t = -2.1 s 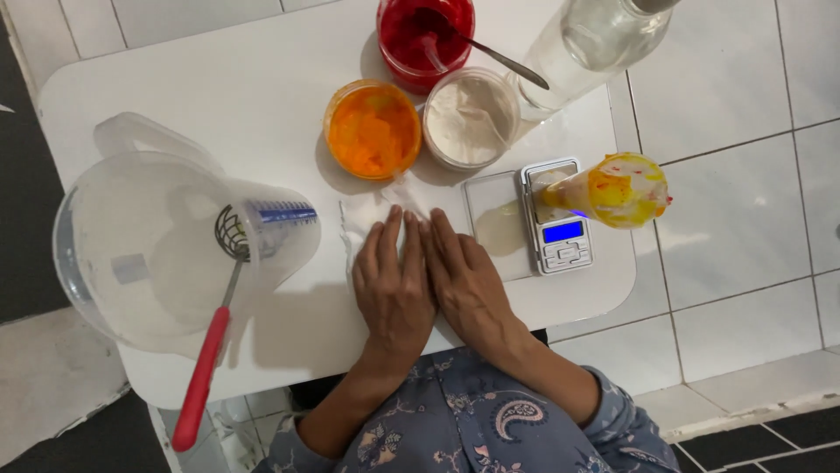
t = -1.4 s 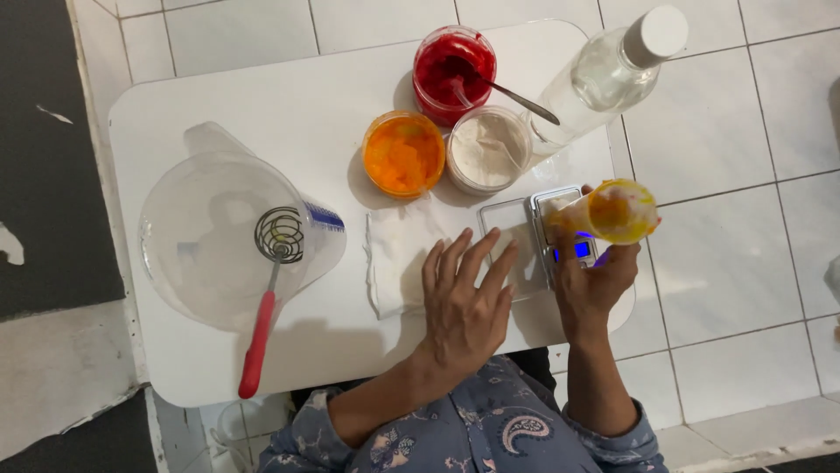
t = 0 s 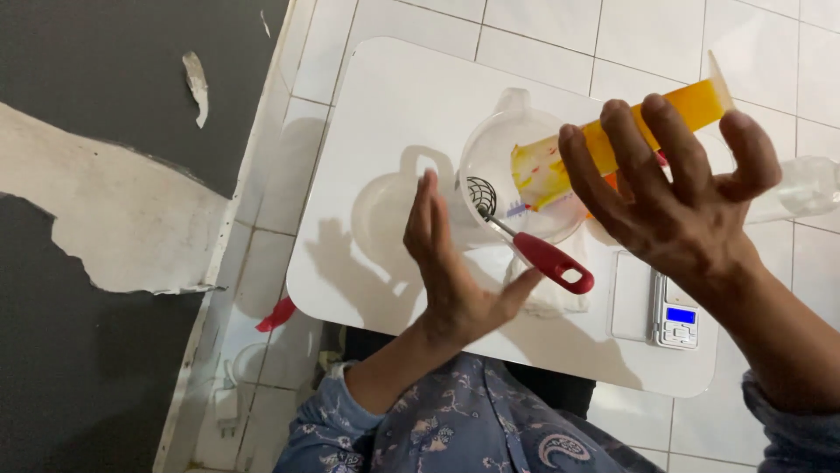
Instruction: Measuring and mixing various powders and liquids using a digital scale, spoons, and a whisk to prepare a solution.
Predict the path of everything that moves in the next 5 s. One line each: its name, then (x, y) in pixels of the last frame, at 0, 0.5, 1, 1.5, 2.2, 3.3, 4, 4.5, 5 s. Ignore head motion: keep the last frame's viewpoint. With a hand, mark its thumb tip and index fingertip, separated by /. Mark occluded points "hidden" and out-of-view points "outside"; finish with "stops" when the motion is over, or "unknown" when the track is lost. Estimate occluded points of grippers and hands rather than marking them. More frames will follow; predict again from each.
yellow-stained plastic measuring cylinder: (617, 141) (609, 153) (615, 138) (621, 154) (691, 128) (635, 282) (621, 286) (613, 291) (623, 289)
left hand: (548, 260)/(436, 201) (545, 241)/(437, 164) (542, 238)/(452, 154) (552, 260)/(477, 159) (588, 349)/(587, 318) (624, 278)/(635, 227) (600, 281)/(630, 229) (616, 292)/(633, 235) (618, 293)/(638, 232)
right hand: (588, 124)/(575, 131) (571, 176)/(560, 142) (573, 139)/(563, 139) (584, 133)/(578, 153) (641, 166)/(677, 107) (627, 298)/(642, 250) (699, 246)/(715, 228) (690, 227)/(698, 217) (694, 227)/(694, 224)

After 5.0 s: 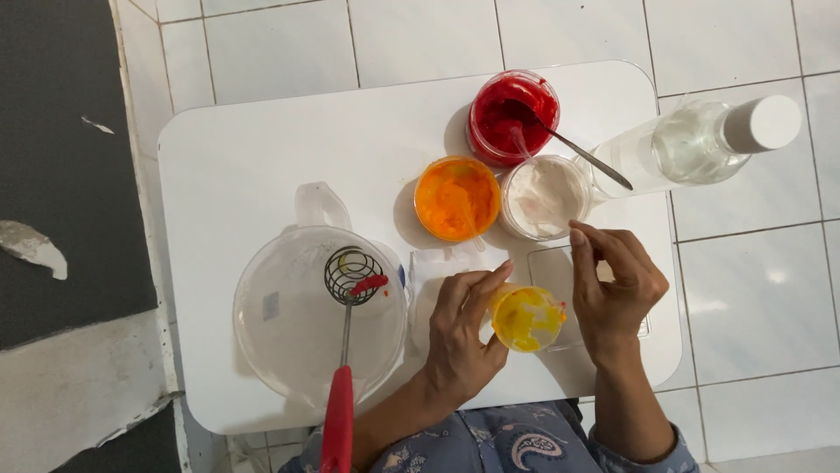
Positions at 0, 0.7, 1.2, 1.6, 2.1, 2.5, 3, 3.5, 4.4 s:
yellow-stained plastic measuring cylinder: (524, 315) (520, 309) (523, 300) (525, 293) (528, 299) (526, 300) (516, 303) (522, 320) (727, 335)
clear plastic spoon: (554, 215) (561, 212) (575, 236) (585, 286) (563, 295) (563, 304) (591, 267) (565, 209) (565, 209)
left hand: (520, 320)/(505, 264) (520, 318)/(504, 260) (518, 310)/(503, 253) (517, 307)/(503, 249) (520, 306)/(503, 250) (520, 304)/(501, 251) (513, 306)/(497, 250) (522, 317)/(507, 268) (631, 346)/(623, 294)
right hand: (576, 229)/(576, 225) (593, 219)/(584, 220) (638, 236)/(619, 239) (662, 292)/(643, 293) (616, 323)/(614, 324) (597, 352)/(602, 338) (664, 288)/(644, 283) (597, 247)/(636, 216) (673, 329)/(751, 307)

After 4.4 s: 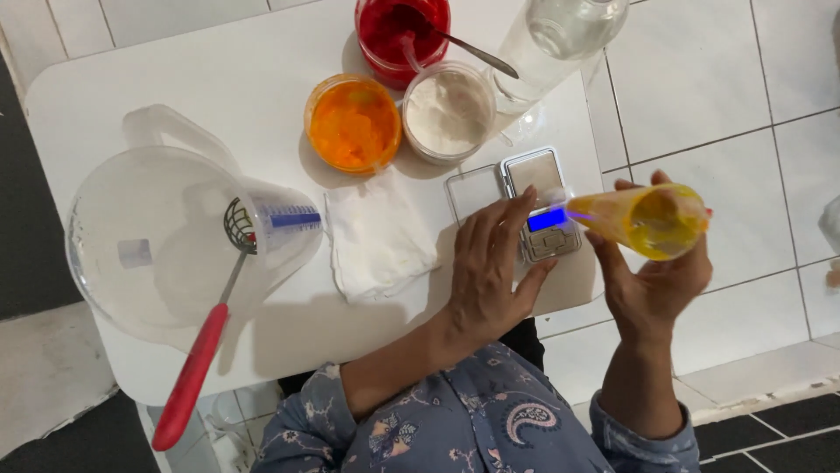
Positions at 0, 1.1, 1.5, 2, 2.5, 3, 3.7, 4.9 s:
yellow-stained plastic measuring cylinder: (630, 217) (577, 177) (573, 175) (573, 175) (573, 175) (573, 175) (573, 175) (563, 180)
left hand: (553, 254)/(530, 194) (544, 256)/(521, 202) (540, 267)/(520, 208) (543, 268)/(526, 213) (543, 268)/(525, 215) (538, 271)/(523, 220) (420, 235)/(397, 205) (493, 277)/(492, 230)
right hand: (588, 227)/(659, 188) (610, 204)/(641, 160) (613, 241)/(597, 216) (595, 245)/(564, 228) (593, 244)/(564, 228) (614, 245)/(603, 224) (424, 243)/(416, 213) (528, 188)/(572, 170)

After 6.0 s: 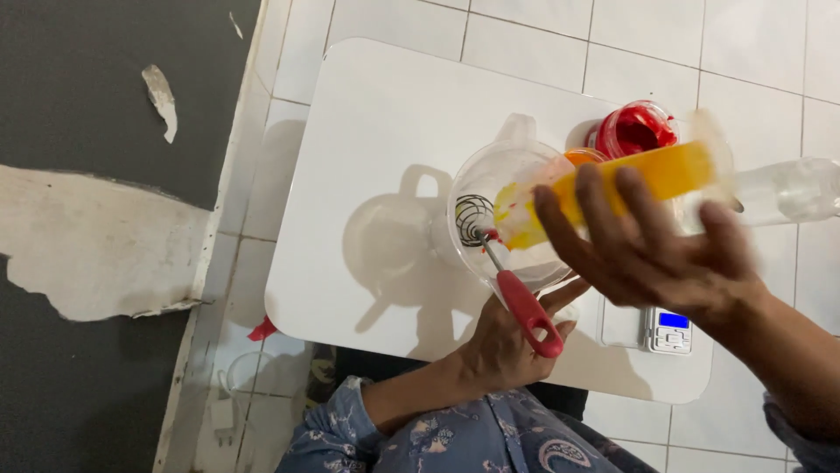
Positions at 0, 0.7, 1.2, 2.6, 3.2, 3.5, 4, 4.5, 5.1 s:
yellow-stained plastic measuring cylinder: (606, 191) (628, 185) (622, 191) (641, 47) (568, 85) (572, 87) (583, 85) stops
clear plastic bottle: (785, 192) (785, 192) (785, 192) (785, 192) (785, 192) (785, 192) (785, 192) (785, 192) outside
left hand: (574, 319)/(584, 278) (574, 319)/(579, 273) (574, 315)/(571, 270) (596, 310)/(620, 267) (563, 294)/(580, 264) (560, 290)/(575, 269) (578, 306)/(610, 282) (674, 320)/(717, 286) (682, 326)/(725, 293)
right hand: (557, 217)/(548, 179) (562, 199)/(573, 175) (561, 185)/(565, 176) (594, 91)/(636, 35) (542, 117)/(567, 85) (544, 125)/(594, 61) (617, 248)/(646, 193) outside outside

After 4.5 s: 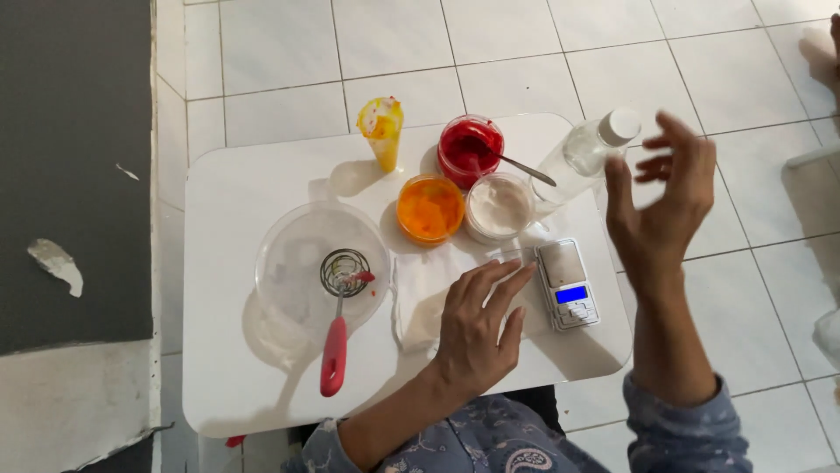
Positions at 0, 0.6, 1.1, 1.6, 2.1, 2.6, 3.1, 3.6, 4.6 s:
clear plastic bottle: (575, 163) (640, 155) (543, 349) (452, 397) (411, 417) (336, 469) (154, 365) (186, 316) (209, 292)
white bottle cap: (621, 126) (737, 120) (640, 317) (500, 386) (443, 421) outside (140, 351) (178, 294) (227, 267)
left hand: (519, 307)/(530, 267) (521, 311)/(531, 273) (558, 403)/(502, 306) (487, 427)/(453, 342) (462, 443)/(425, 357) (402, 470)/(341, 405) (251, 357)/(157, 313) (264, 318)/(183, 279) (267, 311)/(197, 261)
right hand: (614, 153)/(656, 119) (692, 106)/(736, 107) (579, 311)/(613, 299) (468, 415)/(487, 366) outside/(411, 456) outside (133, 382)/(168, 348) (168, 324)/(169, 289) (222, 290)/(209, 262)

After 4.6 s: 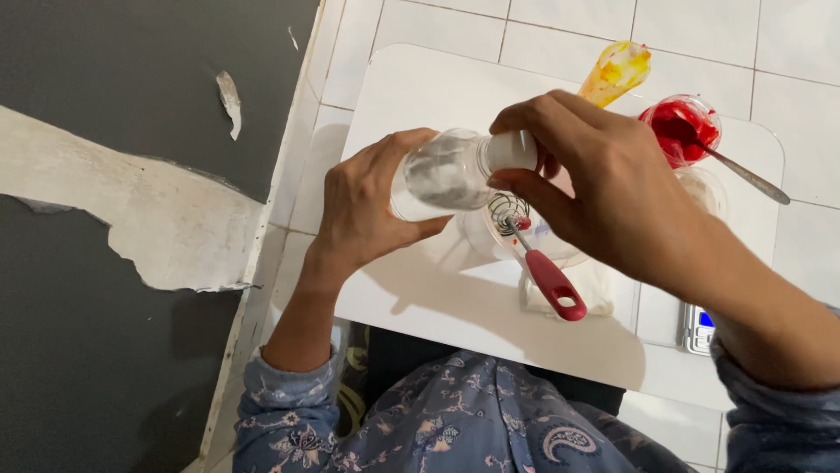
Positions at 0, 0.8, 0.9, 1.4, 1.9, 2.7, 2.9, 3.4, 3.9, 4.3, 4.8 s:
clear plastic bottle: (441, 173) (451, 162) (450, 162) (451, 166) (467, 152) (452, 168) (456, 165) (452, 163) (456, 163) (451, 162) (447, 164)
white bottle cap: (512, 152) (526, 141) (525, 143) (525, 155) (553, 126) (529, 152) (535, 147) (532, 149) (541, 146) (548, 148) (643, 170)
left hand: (451, 216)/(429, 139) (445, 209)/(431, 127) (444, 212)/(431, 127) (444, 215)/(441, 134) (469, 191)/(439, 115) (451, 221)/(445, 139) (451, 221)/(445, 132) (444, 214)/(441, 131) (447, 217)/(446, 132) (441, 216)/(439, 130) (419, 218)/(427, 128)
right hand: (493, 174)/(503, 140) (504, 160)/(518, 131) (504, 163)/(517, 131) (528, 169)/(515, 146) (528, 101)/(545, 119) (515, 168)/(496, 150) (526, 180)/(524, 124) (511, 177)/(528, 132) (524, 189)/(535, 118) (520, 172)/(530, 133) (641, 139)/(604, 162)

